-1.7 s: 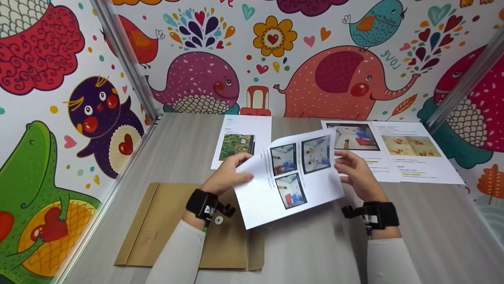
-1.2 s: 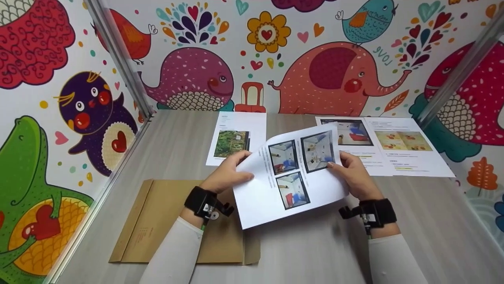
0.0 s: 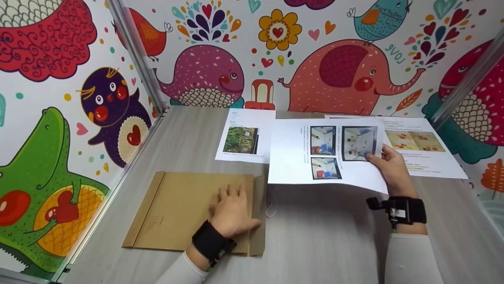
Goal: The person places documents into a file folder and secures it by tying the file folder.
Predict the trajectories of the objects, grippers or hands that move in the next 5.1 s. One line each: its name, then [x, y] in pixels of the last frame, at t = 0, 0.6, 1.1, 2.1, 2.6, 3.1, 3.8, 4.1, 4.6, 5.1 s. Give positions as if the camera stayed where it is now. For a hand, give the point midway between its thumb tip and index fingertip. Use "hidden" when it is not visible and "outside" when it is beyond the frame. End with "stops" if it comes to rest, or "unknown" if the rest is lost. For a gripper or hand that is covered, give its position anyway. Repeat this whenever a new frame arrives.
brown string-tie file folder: [197, 212] [193, 202] [196, 191] [199, 191] [199, 191] [201, 191] [210, 197] [210, 195] [218, 197] [220, 198]
sheet with three photos: [328, 154] [310, 165] [299, 173] [300, 167] [298, 168] [279, 176] [277, 191] [277, 184] [275, 194] [272, 199]
left hand: [252, 206] [237, 185] [240, 170] [244, 175] [243, 173] [247, 175] [262, 185] [258, 183] [269, 188] [271, 188]
right hand: [369, 150] [349, 156] [333, 159] [333, 160] [332, 159] [312, 166] [291, 183] [296, 183] [282, 190] [275, 193]

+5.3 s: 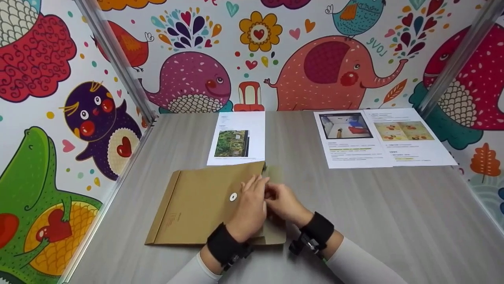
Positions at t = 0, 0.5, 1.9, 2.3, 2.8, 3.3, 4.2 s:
sheet with green garden photo: [238, 138] [238, 138] [246, 142] [249, 143] [247, 142] [245, 126] [279, 161]
left hand: [265, 192] [262, 195] [233, 166] [231, 160] [230, 154] [226, 143] [243, 148]
right hand: [264, 199] [289, 176] [271, 160] [272, 160] [264, 162] [278, 155] [319, 148]

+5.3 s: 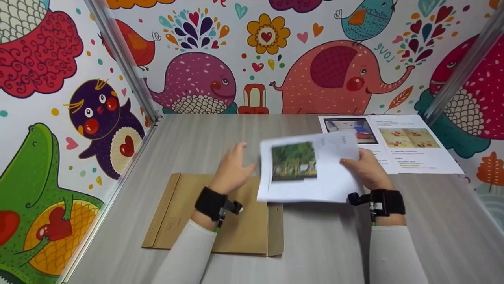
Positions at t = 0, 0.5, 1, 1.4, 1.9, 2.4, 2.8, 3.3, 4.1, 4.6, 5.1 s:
brown string-tie file folder: [216, 214] [216, 214] [213, 207] [211, 196] [218, 189] [210, 191] [211, 188] [215, 186] [223, 188] [219, 186] [226, 187]
sheet with green garden photo: [310, 167] [330, 152] [325, 153] [323, 156] [318, 166] [305, 170] [305, 168] [301, 168] [283, 180] [281, 179] [279, 181]
left hand: [253, 159] [268, 210] [261, 193] [254, 170] [260, 164] [255, 172] [255, 168] [259, 169] [267, 172] stops
right hand: [339, 159] [361, 150] [358, 148] [359, 150] [348, 157] [333, 163] [334, 162] [328, 163] [293, 172] [297, 171] [286, 176]

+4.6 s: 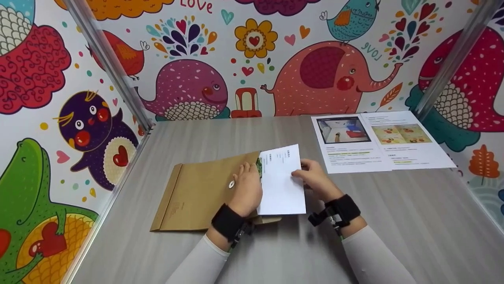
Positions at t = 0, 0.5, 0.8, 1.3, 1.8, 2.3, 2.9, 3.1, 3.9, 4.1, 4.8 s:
sheet with one dark-framed photo and highlighted text: [348, 142] [348, 142] [348, 142] [348, 142] [348, 142] [348, 142] [346, 146] [343, 149] [328, 157] [325, 155] [329, 157]
left hand: [254, 174] [258, 175] [260, 175] [259, 178] [260, 185] [270, 183] [301, 179] [311, 178] [319, 180] [317, 177] [314, 175]
right hand: [290, 173] [280, 179] [278, 182] [283, 181] [301, 173] [340, 168] [343, 179] [351, 174] [351, 176] [348, 172] [349, 170]

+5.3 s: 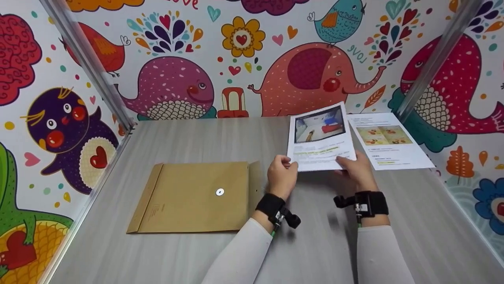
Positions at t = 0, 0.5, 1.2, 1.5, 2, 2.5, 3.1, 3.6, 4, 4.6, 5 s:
brown string-tie file folder: [198, 197] [198, 197] [198, 197] [198, 197] [198, 197] [198, 197] [198, 197] [196, 198] [194, 198] [195, 194] [191, 187]
sheet with one dark-framed photo and highlighted text: [320, 139] [298, 120] [287, 116] [277, 129] [277, 171] [282, 164] [315, 135] [315, 137] [316, 138] [313, 140] [297, 156]
left hand: [293, 165] [288, 149] [261, 138] [246, 145] [241, 163] [228, 156] [250, 186] [247, 190] [242, 195] [239, 192] [231, 180]
right hand: [338, 159] [312, 149] [307, 150] [342, 140] [320, 158] [321, 153] [354, 148] [355, 148] [355, 148] [353, 148] [336, 153]

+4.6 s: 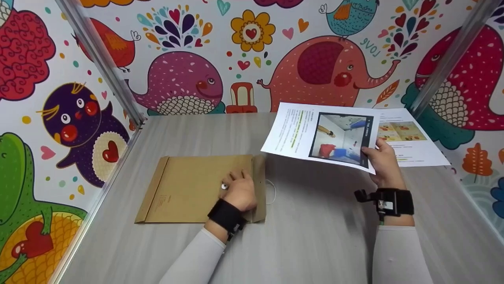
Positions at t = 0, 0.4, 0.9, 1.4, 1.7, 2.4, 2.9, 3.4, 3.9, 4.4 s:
brown string-tie file folder: [204, 189] [200, 181] [200, 177] [199, 178] [200, 177] [208, 175] [210, 175] [218, 182] [219, 181] [225, 183]
sheet with one dark-framed photo and highlighted text: [323, 136] [307, 152] [298, 159] [297, 158] [292, 158] [269, 166] [269, 169] [272, 176] [272, 177] hidden
left hand: [248, 187] [240, 175] [240, 164] [240, 165] [241, 164] [251, 167] [252, 167] [262, 172] [263, 170] [270, 175]
right hand: [365, 144] [347, 149] [335, 153] [333, 155] [329, 154] [289, 164] [288, 170] [280, 176] [278, 178] [277, 180]

